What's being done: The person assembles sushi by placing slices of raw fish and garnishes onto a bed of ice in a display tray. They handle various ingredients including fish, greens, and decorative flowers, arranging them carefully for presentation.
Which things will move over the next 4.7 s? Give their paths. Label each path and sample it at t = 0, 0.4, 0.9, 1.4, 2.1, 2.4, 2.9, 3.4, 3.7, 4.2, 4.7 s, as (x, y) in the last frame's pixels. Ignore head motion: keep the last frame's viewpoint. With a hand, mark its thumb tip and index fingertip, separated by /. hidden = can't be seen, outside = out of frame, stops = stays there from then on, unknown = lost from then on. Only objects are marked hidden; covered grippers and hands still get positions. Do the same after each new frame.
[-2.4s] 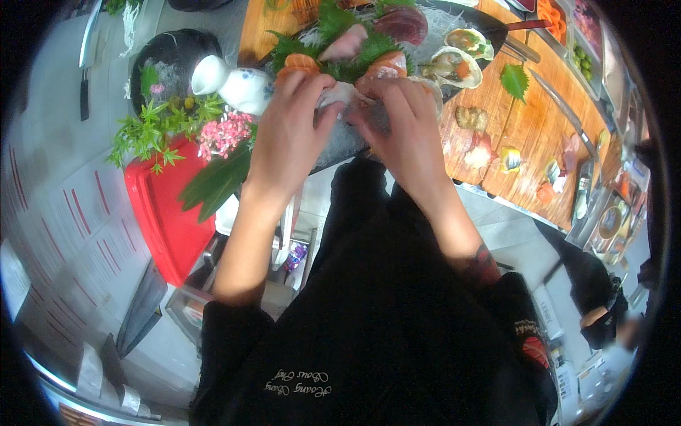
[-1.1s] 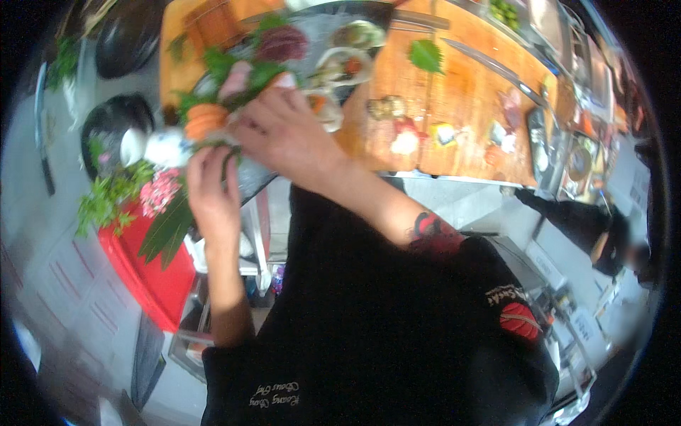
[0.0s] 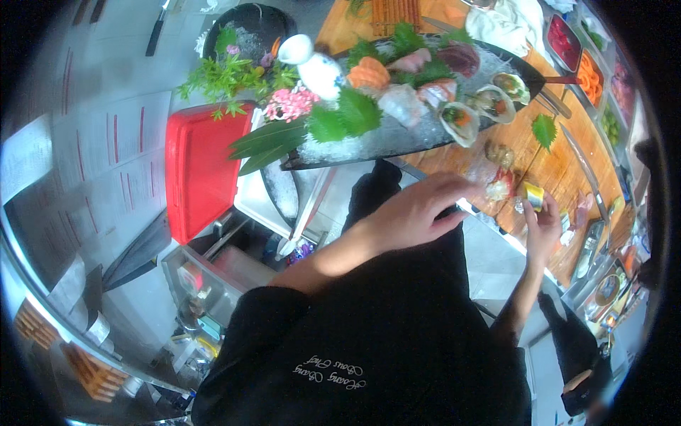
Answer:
yellow herring roe slices: (532, 195) (351, 123) (358, 110) (366, 117) stops
brown shellfish slices: (499, 153) (499, 153) (499, 153) (499, 153) (496, 154) (499, 160) (407, 169) (324, 131) (319, 129) (334, 126) (334, 126)
left hand: (462, 217)/(478, 187) (347, 128)/(348, 106) (356, 115)/(356, 98) (367, 130)/(374, 107) (493, 157)/(504, 144) (493, 163)/(501, 151) (378, 188)/(383, 165) (311, 145)/(308, 122) (316, 135)/(314, 119) (364, 189)/(364, 164) (368, 292)/(363, 283)
right hand: (519, 202)/(531, 186) (363, 138)/(360, 107) (372, 123)/(370, 102) (480, 158)/(488, 143) (507, 161)/(510, 144) (504, 168)/(506, 153) (408, 178)/(400, 160) (329, 134)/(319, 121) (343, 142)/(329, 125) (628, 157)/(631, 154) (631, 142)/(632, 143)

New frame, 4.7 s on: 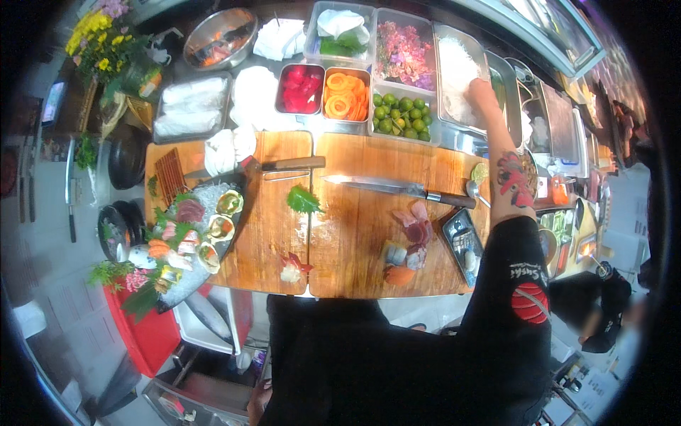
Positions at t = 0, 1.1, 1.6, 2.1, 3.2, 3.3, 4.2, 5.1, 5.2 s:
bunch of shredded white daikon: hidden (518, 70) (202, 269) (196, 288) (175, 293) (177, 290) (184, 284) stops
bunch of shredded white daikon: hidden hidden hidden hidden hidden hidden (471, 90) (157, 319) (160, 315)
left hand: (268, 384)/(264, 378) (258, 364)/(251, 355) (175, 329)/(129, 301) (162, 310)/(156, 297) (160, 314)/(154, 308) (158, 318)/(152, 313) (284, 367)/(283, 358) (166, 321)/(149, 315) (170, 317)/(159, 312)
right hand: (466, 92)/(470, 90) (526, 77)/(525, 73) (186, 296)/(178, 283) (181, 300)/(170, 291) (168, 310)/(163, 305) (175, 307)/(170, 303) (466, 89)/(471, 84) (168, 315)/(156, 308) (170, 314)/(156, 308)

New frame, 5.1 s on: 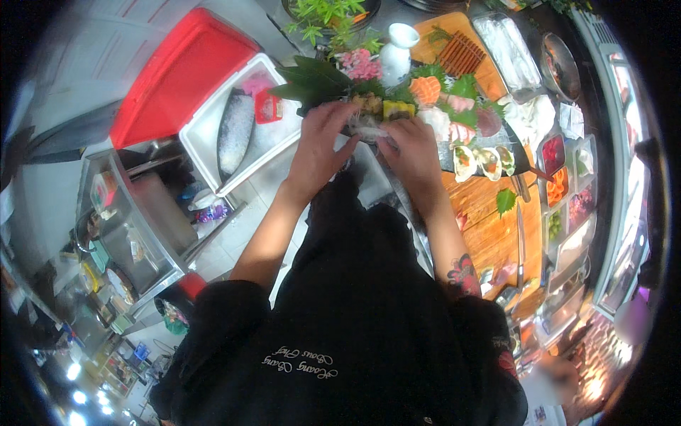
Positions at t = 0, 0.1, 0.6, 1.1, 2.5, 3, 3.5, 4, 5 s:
bunch of shredded white daikon: (367, 128) (358, 121) (425, 126) stops
green shiso leaf: (505, 200) (505, 200) (505, 200) (508, 207) (373, 115) stops
left hand: (355, 136)/(353, 109) (352, 136)/(357, 118) (361, 130)/(376, 112) (370, 195)/(382, 181) (370, 126)/(375, 118) (360, 153)/(357, 138) (378, 166)/(377, 151) (357, 179)/(357, 161) (348, 192)/(345, 174)
right hand: (383, 141)/(384, 120) (380, 141)/(380, 119) (433, 179)/(438, 163) (508, 215)/(511, 210) (585, 178)/(586, 174) (576, 162)/(577, 161) (572, 154)/(574, 154) (572, 151)/(573, 152) (569, 156)/(568, 156)

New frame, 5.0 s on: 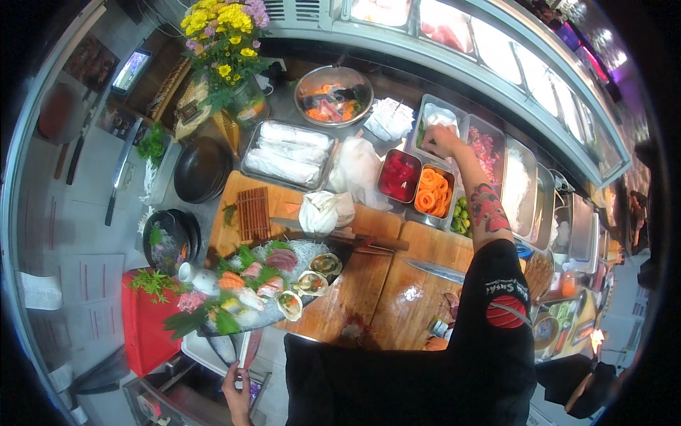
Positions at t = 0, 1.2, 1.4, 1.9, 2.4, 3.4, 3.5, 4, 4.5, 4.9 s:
green shiso leaf: (422, 138) (322, 308) (320, 325) (372, 321) (384, 310) (238, 352) (238, 346) (239, 314) (241, 310) (245, 313)
left hand: (245, 374)/(238, 364) (310, 335)/(326, 312) (299, 342)/(319, 326) (365, 324)/(378, 312) (372, 308)/(381, 303) (226, 360)/(210, 332) (225, 351)/(210, 326) (233, 339)/(235, 331) (240, 329)/(241, 323) (244, 335)/(247, 331)
right hand: (426, 147)/(427, 147) (322, 341)/(321, 330) (311, 346)/(313, 340) (387, 345)/(393, 332) (471, 290)/(468, 285) (247, 358)/(242, 348) (247, 356)/(241, 340) (245, 327)/(245, 313) (250, 329)/(244, 319) (349, 340)/(354, 333)

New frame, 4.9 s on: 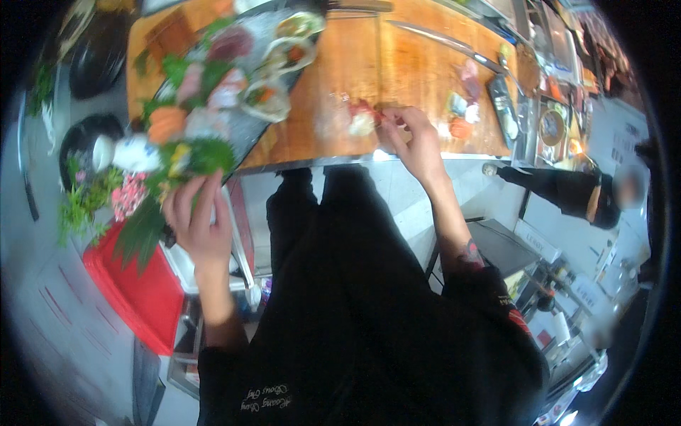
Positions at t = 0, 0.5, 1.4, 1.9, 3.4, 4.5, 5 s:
red and white surf clam slices: (363, 118) (363, 113) (372, 137) (184, 219) (192, 194) stops
silver-skinned mackerel slices: (501, 103) (501, 103) (501, 103) (501, 103) (501, 103) (518, 104) (407, 93)
left hand: (221, 185)/(222, 170) (369, 113)/(353, 96) (377, 147)/(365, 136) (189, 224)/(168, 220) (190, 217)/(176, 218) (451, 178)/(447, 162) (394, 110)/(397, 79)
right hand: (377, 126)/(380, 113) (386, 116)/(386, 106) (382, 144)/(374, 130) (193, 220)/(180, 209) (384, 163)/(382, 151) (520, 112)/(520, 94) (426, 106)/(415, 72)

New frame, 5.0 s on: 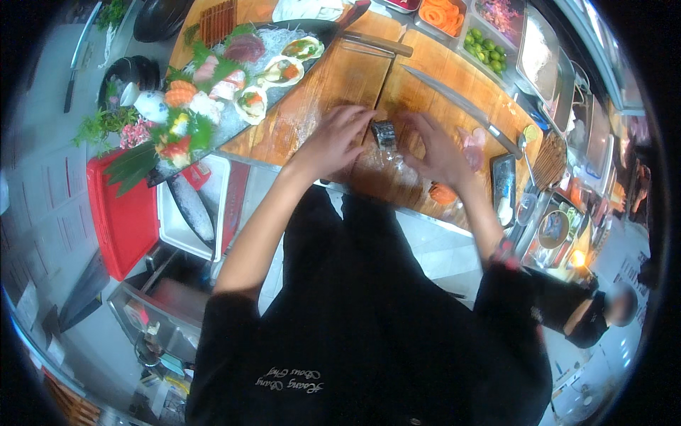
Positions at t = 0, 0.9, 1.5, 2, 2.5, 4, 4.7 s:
silver-skinned mackerel slices: (384, 134) (210, 146) (167, 142) (182, 137) hidden (206, 145) (206, 145)
long sashimi knife: (470, 110) (470, 110) (470, 110) (470, 110) (470, 110) (458, 219) (422, 197)
left hand: (359, 144)/(370, 116) (238, 151)/(232, 131) (179, 152)/(174, 129) (187, 146)/(185, 124) (239, 159)/(243, 134) (393, 131)/(404, 126) (391, 132)/(401, 129)
right hand: (396, 151)/(394, 115) (253, 162)/(256, 128) (195, 153)/(191, 127) (212, 160)/(206, 135) (495, 58)/(503, 62) (466, 262)/(470, 238) (430, 248)/(434, 219)

